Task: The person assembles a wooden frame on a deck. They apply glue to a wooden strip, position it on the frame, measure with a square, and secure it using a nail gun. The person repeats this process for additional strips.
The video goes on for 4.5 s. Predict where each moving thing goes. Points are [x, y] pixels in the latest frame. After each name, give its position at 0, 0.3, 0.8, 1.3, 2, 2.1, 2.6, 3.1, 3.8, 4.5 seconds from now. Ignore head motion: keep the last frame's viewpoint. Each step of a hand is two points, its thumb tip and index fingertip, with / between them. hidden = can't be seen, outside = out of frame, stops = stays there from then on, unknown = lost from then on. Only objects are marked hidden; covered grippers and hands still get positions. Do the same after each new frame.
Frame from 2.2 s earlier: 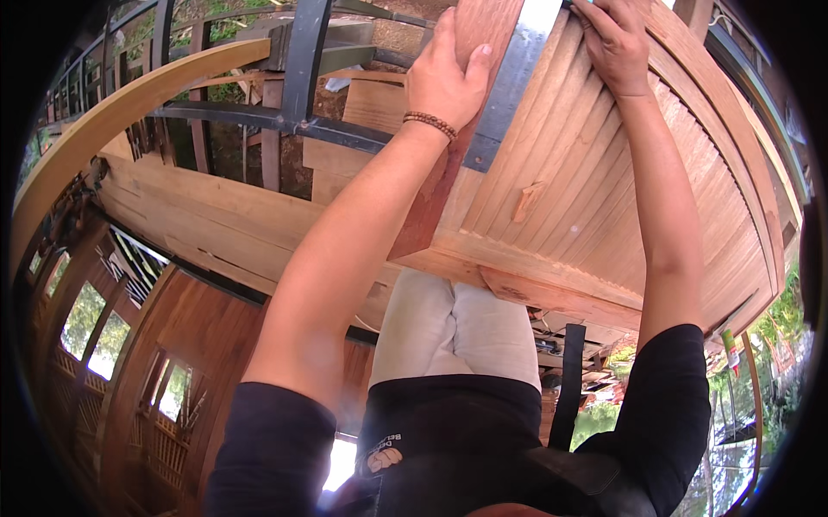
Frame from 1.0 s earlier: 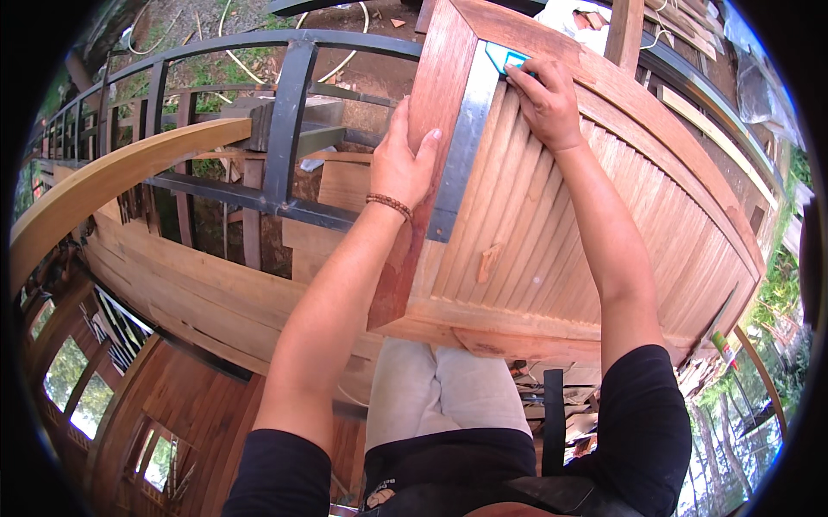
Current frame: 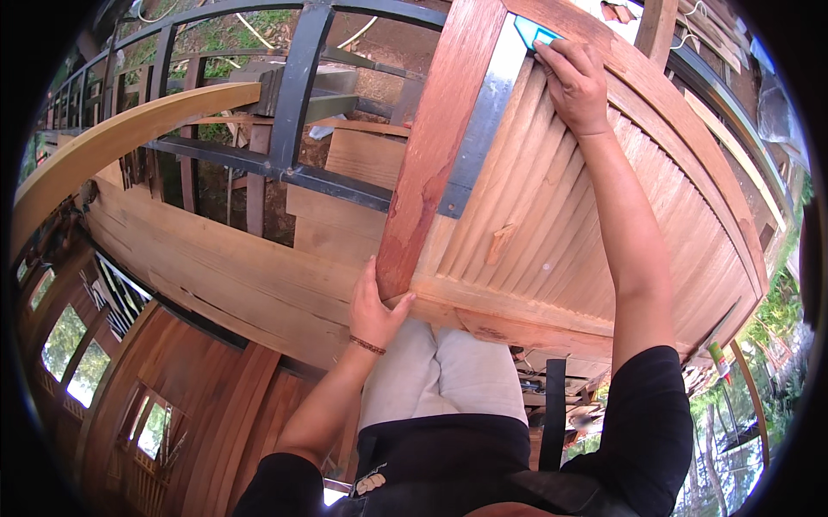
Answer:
mitered reddish wooden strip: [432, 136] [434, 132] [434, 132] [433, 142] [431, 157] [432, 158] [440, 128] [439, 123] [435, 159] [449, 138]
steel try square with teal handle: [497, 88] [495, 87] [494, 88] [494, 88] [486, 112] [486, 112] [493, 87] [494, 86] [511, 103] [521, 93]
right hand: [546, 60]/[537, 45] [549, 63]/[537, 44] [551, 64]/[536, 45] [550, 64]/[536, 44] [551, 56]/[546, 46] [548, 56]/[543, 46] [545, 61]/[536, 44] [546, 63]/[537, 45] [565, 82]/[570, 65] [488, 152]/[519, 141]

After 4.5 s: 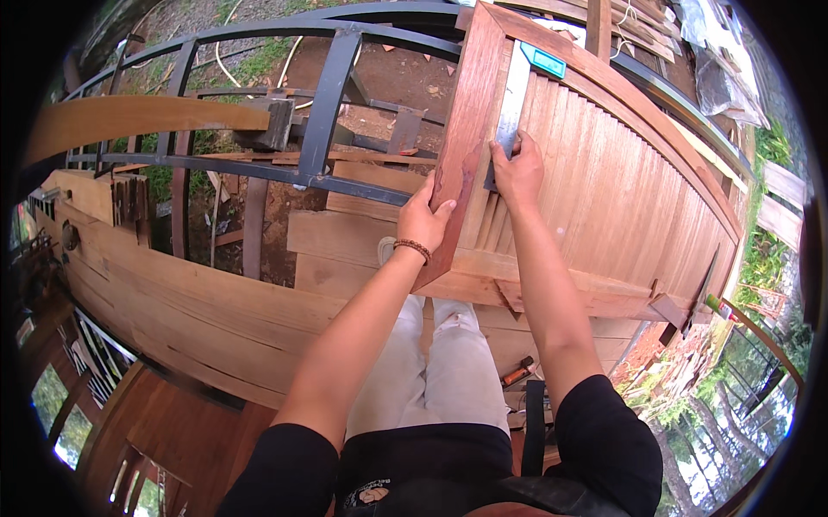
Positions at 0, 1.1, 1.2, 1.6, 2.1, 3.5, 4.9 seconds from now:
mitered reddish wooden strip: [464, 136] [464, 143] [466, 142] [465, 140] [464, 141] [464, 146] [449, 147]
steel try square with teal handle: [514, 97] [518, 113] [514, 107] [503, 96] [501, 95] [501, 94] [571, 178]
left hand: [452, 202]/[430, 171] [442, 203]/[423, 163] [442, 202]/[424, 162] [442, 202]/[424, 163] [444, 200]/[425, 160] [443, 201]/[423, 159] [407, 175]/[393, 160]
right hand: [496, 146]/[516, 135] [512, 131]/[518, 122] [508, 124]/[513, 114] [502, 113]/[505, 101] [500, 111]/[504, 98] [499, 107]/[503, 97] [423, 419]/[425, 418]

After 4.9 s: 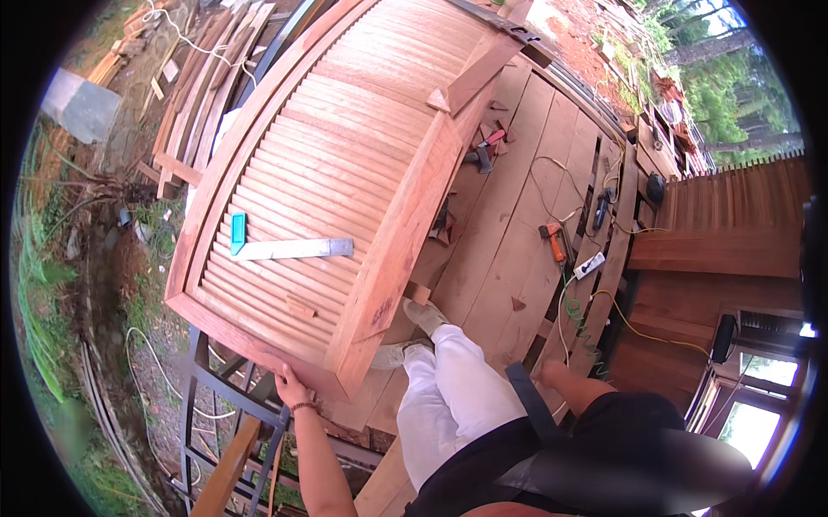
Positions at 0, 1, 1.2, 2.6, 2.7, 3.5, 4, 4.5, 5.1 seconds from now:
mitered reddish wooden strip: [252, 349] [252, 351] [252, 351] [252, 351] [252, 351] [252, 351] [251, 342] [235, 350] [324, 435]
green and white glue bottle with red nozzle: outside outside outside [478, 30] [488, 83] outside [539, 139] [680, 153] [515, 116]
left hand: [282, 364]/[277, 364] [447, 323]/[437, 325] [442, 294]/[434, 298] [509, 150]/[470, 156] [517, 136]/[464, 126] [359, 360]/[360, 357] [276, 352]/[273, 366] [275, 344]/[262, 363] [359, 426]/[338, 433]
right hand: [539, 377]/[542, 372] [556, 254]/[553, 256] [558, 212]/[557, 211] [496, 5]/outside [501, 44]/[468, 28] outside [538, 161]/[534, 126] [674, 164]/[669, 121] [538, 138]/[522, 76]

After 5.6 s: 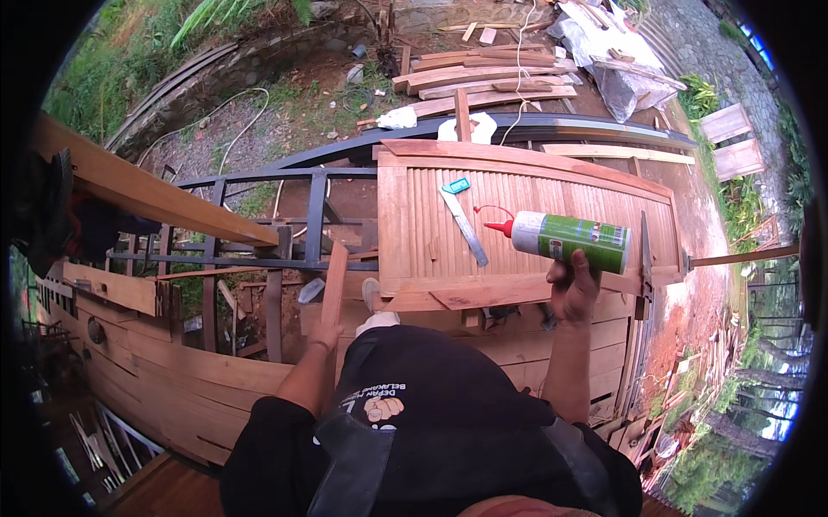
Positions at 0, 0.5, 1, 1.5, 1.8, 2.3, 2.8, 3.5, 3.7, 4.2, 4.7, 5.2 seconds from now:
mitered reddish wooden strip: [330, 317] [312, 298] [303, 306] [297, 339] [301, 347] [305, 350] [300, 352] [300, 353] [301, 353] [300, 339] [303, 341] [305, 332]
green and white glue bottle with red nozzle: [567, 240] [506, 185] [489, 79] [414, 238] [410, 198] [414, 175] [419, 176] [419, 174] [423, 182] [417, 208] [418, 246] [422, 284]
left hand: [341, 330]/[325, 325] [324, 313]/[308, 307] [315, 320]/[303, 317] [314, 357]/[309, 353] [317, 361]/[311, 361] [321, 365]/[314, 364] [315, 365]/[311, 366] [315, 367]/[312, 367] [315, 366]/[312, 367] [315, 353]/[310, 354] [316, 356]/[308, 358] [316, 345]/[307, 345]
right hand: [579, 253]/[580, 237] [547, 212]/[532, 176] [470, 130]/[512, 65] [405, 252]/[417, 240] [406, 212]/[425, 207] [414, 186]/[428, 178] [418, 186]/[432, 182] [416, 184]/[430, 182] [421, 192]/[434, 189] [414, 220]/[430, 216] [416, 255]/[430, 252] [418, 294]/[433, 295]

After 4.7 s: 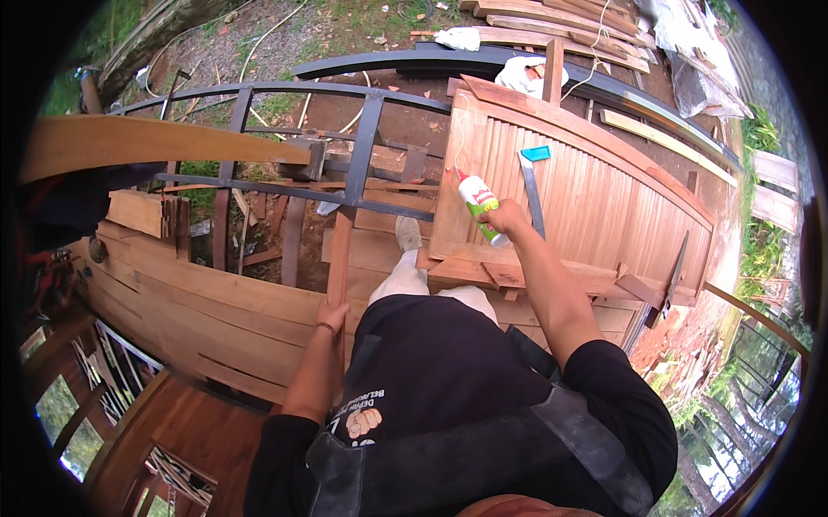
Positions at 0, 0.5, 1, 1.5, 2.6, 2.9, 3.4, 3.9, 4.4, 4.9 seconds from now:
mitered reddish wooden strip: [336, 292] [338, 282] [336, 281] [343, 295] [558, 323] [560, 335] [563, 338] [564, 338] [563, 334] [565, 331]
green and white glue bottle with red nozzle: [483, 209] [477, 251] [469, 277] [453, 294] [681, 450] [682, 451] [687, 445] [683, 448] [673, 458] [663, 462]
left hand: [346, 305]/[335, 303] [347, 293]/[335, 288] [344, 292]/[331, 285] [351, 310]/[337, 297] [495, 364]/[515, 324] [491, 374]/[514, 338] [489, 377]/[509, 341] [489, 378]/[511, 340] [490, 374]/[511, 337] [494, 373]/[514, 336]
right hand: [479, 220]/[492, 218] [472, 263]/[485, 264] [465, 292]/[478, 286] [450, 306]/[462, 300] [672, 467]/[693, 472] [680, 470]/[697, 467] [687, 463]/[702, 460] [684, 467]/[698, 464] [674, 478]/[689, 474] [663, 483]/[679, 478]

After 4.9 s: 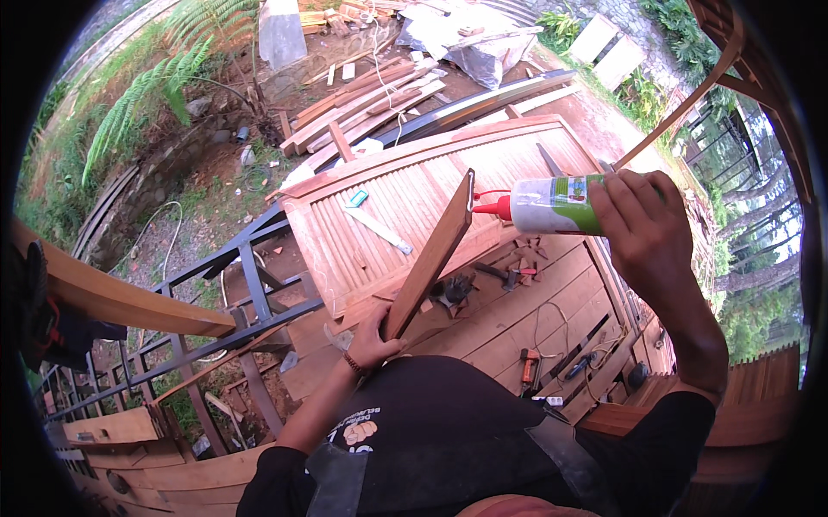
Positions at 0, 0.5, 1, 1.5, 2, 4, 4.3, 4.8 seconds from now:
mitered reddish wooden strip: [427, 266] [317, 210] [323, 237] [325, 245] [324, 243] [306, 257] [303, 243] [308, 239]
green and white glue bottle with red nozzle: [564, 206] [528, 254] [509, 285] [507, 289] [513, 297] [445, 296] [432, 272] [438, 267]
left hand: [404, 343]/[397, 306] [337, 221]/[321, 212] [277, 190]/[287, 209] [275, 198]/[289, 214] [274, 198]/[285, 211] [279, 224]/[285, 237] [272, 208]/[281, 223] [276, 208]/[286, 221]
right hand: [612, 216]/[604, 185] [567, 277]/[564, 240] [555, 297]/[548, 270] [553, 298]/[544, 272] [558, 305]/[548, 281] [467, 315]/[471, 284] [460, 286]/[455, 256] [467, 279]/[461, 251]

